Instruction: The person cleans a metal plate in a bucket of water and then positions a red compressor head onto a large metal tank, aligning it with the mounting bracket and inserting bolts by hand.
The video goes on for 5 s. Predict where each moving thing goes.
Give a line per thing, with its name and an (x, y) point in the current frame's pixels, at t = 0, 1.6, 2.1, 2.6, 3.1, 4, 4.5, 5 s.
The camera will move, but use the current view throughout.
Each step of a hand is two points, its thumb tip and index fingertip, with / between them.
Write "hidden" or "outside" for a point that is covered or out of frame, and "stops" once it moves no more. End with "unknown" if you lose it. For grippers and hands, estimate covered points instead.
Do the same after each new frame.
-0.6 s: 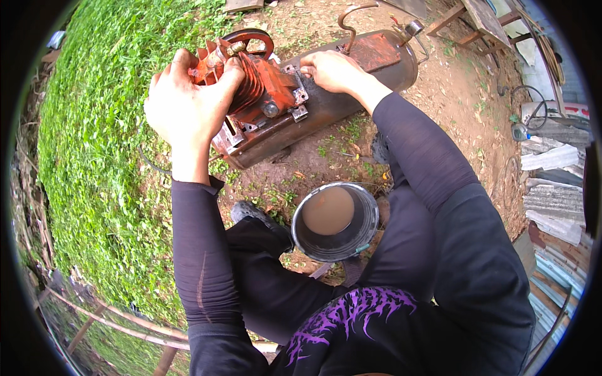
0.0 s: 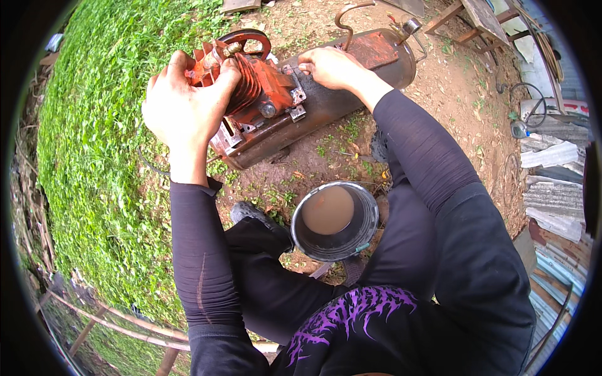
small dark flat piece (sandpaper or metal plate): (306, 70) (306, 86) (315, 80) (318, 85) (317, 83) (338, 177) (344, 212) (336, 212)
left hand: (227, 68)/(195, 66) (235, 64)/(195, 64) (235, 63)/(190, 57) (234, 59)/(192, 62) (236, 62)/(189, 55) (233, 58)/(187, 55) (241, 53)/(204, 58) unknown
right hand: (305, 65)/(305, 64) (305, 87)/(308, 84) (317, 80)/(314, 77) (321, 84)/(317, 83) (323, 83)/(318, 80) (326, 88)/(320, 85) (354, 211)/(358, 209) (341, 210)/(344, 210)

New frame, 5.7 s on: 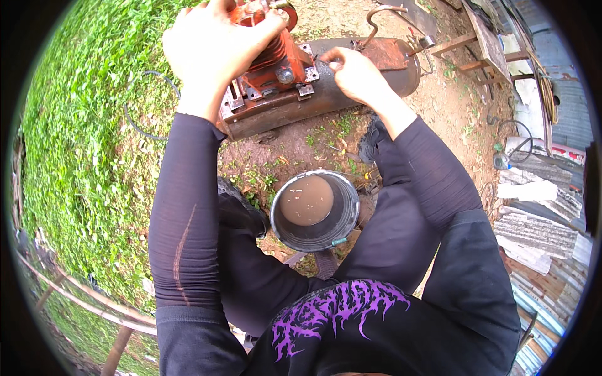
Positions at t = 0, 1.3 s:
small dark flat piece (sandpaper or metal plate): (326, 62) (319, 75)
left hand: (269, 12)/(232, 12) (259, 20)/(217, 15)
right hand: (333, 60)/(329, 59) (321, 76)/(319, 71)

